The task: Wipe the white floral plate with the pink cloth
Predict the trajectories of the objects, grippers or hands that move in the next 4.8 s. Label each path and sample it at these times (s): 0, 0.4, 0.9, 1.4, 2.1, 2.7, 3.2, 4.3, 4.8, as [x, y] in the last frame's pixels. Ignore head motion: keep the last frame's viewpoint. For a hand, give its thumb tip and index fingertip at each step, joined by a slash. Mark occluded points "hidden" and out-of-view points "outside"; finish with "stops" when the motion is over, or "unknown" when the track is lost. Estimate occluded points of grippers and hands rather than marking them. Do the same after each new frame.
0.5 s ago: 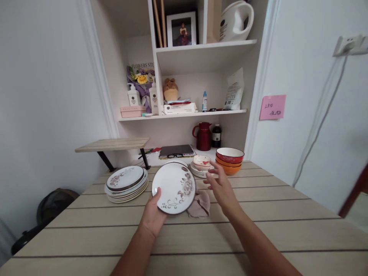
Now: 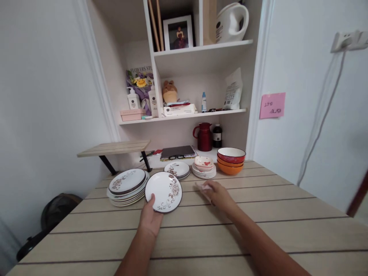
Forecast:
white floral plate with dark rim: [163, 192] [180, 199] [183, 201] [186, 203] [189, 205] [189, 206] [190, 208] [190, 210] [192, 211]
pink cloth: [204, 189] [187, 193] [194, 201] [191, 202] [186, 216] [184, 221] [192, 215] [194, 207] [191, 198]
left hand: [157, 194]/[155, 188] [172, 195]/[174, 190] [172, 194]/[177, 191] [174, 195]/[180, 191] [170, 193]/[185, 192] [171, 193]/[186, 192] stops
right hand: [204, 190]/[202, 189] [192, 202]/[185, 194] [202, 208]/[196, 201] [202, 211]/[192, 205] [195, 225]/[188, 218] [195, 230]/[187, 221] [203, 226]/[197, 217] [205, 216]/[199, 208] [201, 207]/[197, 199]

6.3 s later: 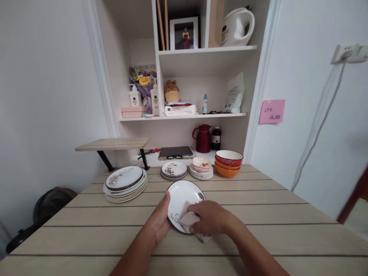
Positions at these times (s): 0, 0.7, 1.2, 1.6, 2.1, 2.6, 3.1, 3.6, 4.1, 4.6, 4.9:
pink cloth: [190, 219] [195, 192] [176, 187] [194, 218] [189, 195] [178, 191] [176, 219] [191, 232] [200, 213] [187, 201] [197, 232]
right hand: [194, 231]/[191, 220] [197, 195]/[200, 190] [177, 196]/[173, 185] [199, 221]/[195, 214] [195, 198]/[191, 190] [183, 196]/[178, 184] [179, 222]/[174, 209] [191, 235]/[190, 223] [199, 209]/[201, 204] [187, 198]/[186, 194] [191, 223]/[189, 216]

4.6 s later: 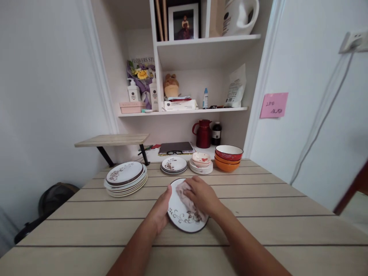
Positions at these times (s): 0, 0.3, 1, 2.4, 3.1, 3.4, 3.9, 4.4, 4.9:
pink cloth: [186, 195] [196, 224] [191, 238] [192, 252] [192, 252] [192, 252] [190, 200] [179, 192] [173, 212]
right hand: [187, 192]/[185, 188] [190, 216]/[188, 209] [181, 221]/[178, 214] [191, 195]/[182, 187] [188, 200]/[182, 198] [196, 236]/[179, 206] [197, 202]/[190, 190] [189, 199]/[180, 186] [182, 211]/[172, 198]

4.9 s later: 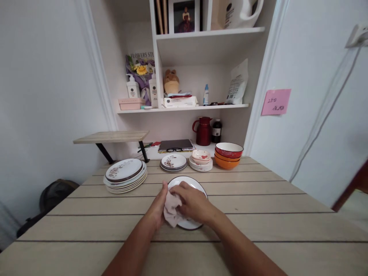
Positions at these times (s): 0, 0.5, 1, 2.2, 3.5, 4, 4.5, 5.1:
white floral plate with dark rim: [188, 202] [186, 201] [187, 203] [187, 203] [185, 198] stops
pink cloth: [173, 209] [182, 215] [196, 214] [185, 187] [172, 194] [182, 179] [187, 187] [172, 196]
right hand: [181, 208]/[171, 195] [190, 212]/[184, 207] [204, 213]/[196, 207] [195, 190]/[185, 179] [173, 204]/[164, 195] [191, 185]/[182, 182] [200, 195]/[189, 188] [182, 207]/[171, 195]

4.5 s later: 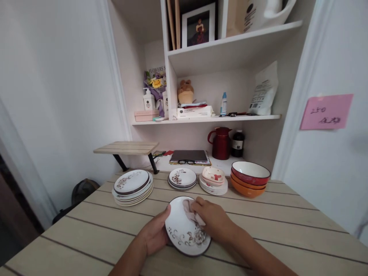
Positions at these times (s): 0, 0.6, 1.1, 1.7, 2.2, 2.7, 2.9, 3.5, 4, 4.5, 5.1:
pink cloth: [193, 212] [173, 220] [195, 239] [196, 225] [188, 209] [175, 216] [194, 214] [177, 203] [188, 201] [174, 224] [175, 226]
left hand: [172, 207]/[185, 211] [166, 203]/[185, 206] [168, 204]/[187, 209] [169, 206]/[185, 207] [167, 204]/[185, 207] [168, 204]/[184, 206] [168, 205]/[185, 208] [168, 206]/[185, 207] [165, 205]/[182, 205] [165, 203]/[185, 208] [167, 204]/[187, 208]
right hand: [206, 226]/[194, 214] [182, 238]/[172, 220] [191, 241]/[190, 233] [199, 234]/[197, 223] [199, 224]/[188, 204] [184, 228]/[173, 209] [200, 225]/[195, 210] [185, 214]/[179, 197] [197, 216]/[186, 204] [180, 233]/[168, 218] [182, 234]/[171, 218]

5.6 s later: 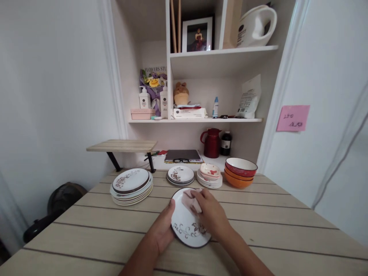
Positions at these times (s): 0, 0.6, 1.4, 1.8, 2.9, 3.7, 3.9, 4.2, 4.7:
white floral plate with dark rim: [191, 218] [192, 218] [190, 219] [189, 218] [188, 215] [189, 206] [180, 214] [187, 206] [178, 214]
pink cloth: [191, 202] [181, 226] [190, 228] [188, 227] [194, 216] [191, 207] [190, 210] [175, 200] [177, 196]
left hand: [176, 200]/[187, 198] [174, 200]/[190, 203] [179, 206]/[185, 201] [179, 204]/[181, 199] [187, 220]/[197, 205] [191, 218]/[199, 206] [183, 212]/[191, 195] [174, 206]/[179, 195] [172, 202]/[174, 185]
right hand: [197, 207]/[191, 193] [186, 242]/[178, 234] [205, 189]/[205, 183] [196, 201]/[185, 206] [197, 194]/[188, 200] [201, 191]/[187, 196] [194, 195]/[182, 200] [200, 192]/[186, 195] [190, 195]/[178, 198]

